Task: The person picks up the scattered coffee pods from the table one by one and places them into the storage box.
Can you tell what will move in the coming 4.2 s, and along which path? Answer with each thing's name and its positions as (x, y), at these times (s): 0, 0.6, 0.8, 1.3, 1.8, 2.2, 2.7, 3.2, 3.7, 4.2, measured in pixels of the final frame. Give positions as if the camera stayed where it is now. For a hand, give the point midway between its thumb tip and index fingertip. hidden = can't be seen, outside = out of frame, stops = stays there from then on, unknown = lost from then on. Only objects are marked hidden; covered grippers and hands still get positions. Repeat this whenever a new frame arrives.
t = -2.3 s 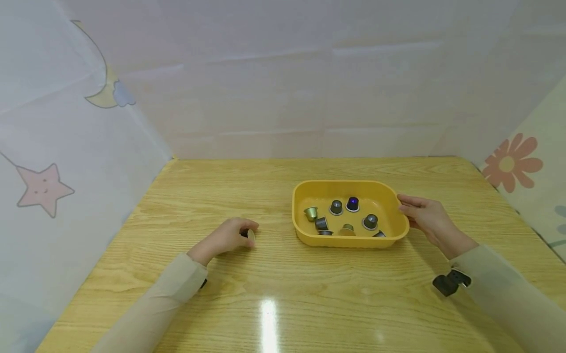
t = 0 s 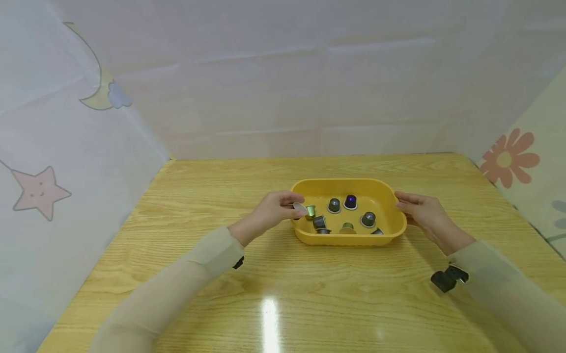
black coffee pod with silver lid: (299, 210) (311, 208) (317, 207) (333, 207) (344, 203) (349, 198) (359, 194) (362, 193) (352, 208) (352, 208)
left hand: (311, 207) (324, 204) (331, 205) (347, 205) (358, 201) (364, 196) (372, 193) (376, 188) (371, 187) (344, 186)

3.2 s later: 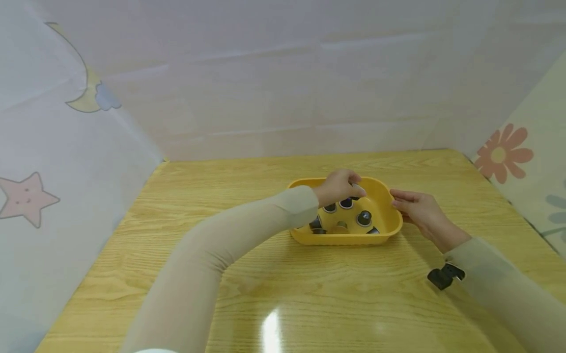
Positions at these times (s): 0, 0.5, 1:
black coffee pod with silver lid: (357, 192) (347, 208) (347, 208)
left hand: (371, 187) (366, 185) (339, 186)

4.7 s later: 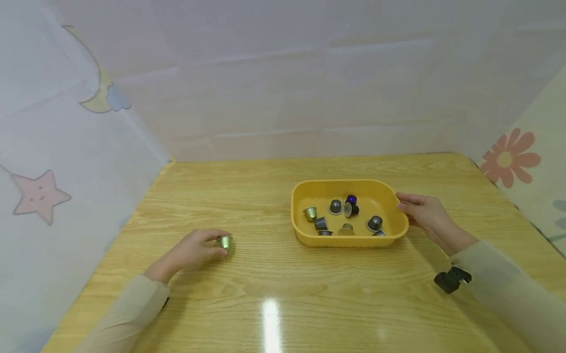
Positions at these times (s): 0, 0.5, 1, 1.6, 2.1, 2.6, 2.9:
metallic green coffee pod: (225, 242) (231, 230) (243, 223) (260, 213) (275, 206) (290, 200) (297, 197)
left hand: (233, 244) (240, 230) (252, 224) (270, 214) (285, 208) (301, 201) (308, 199)

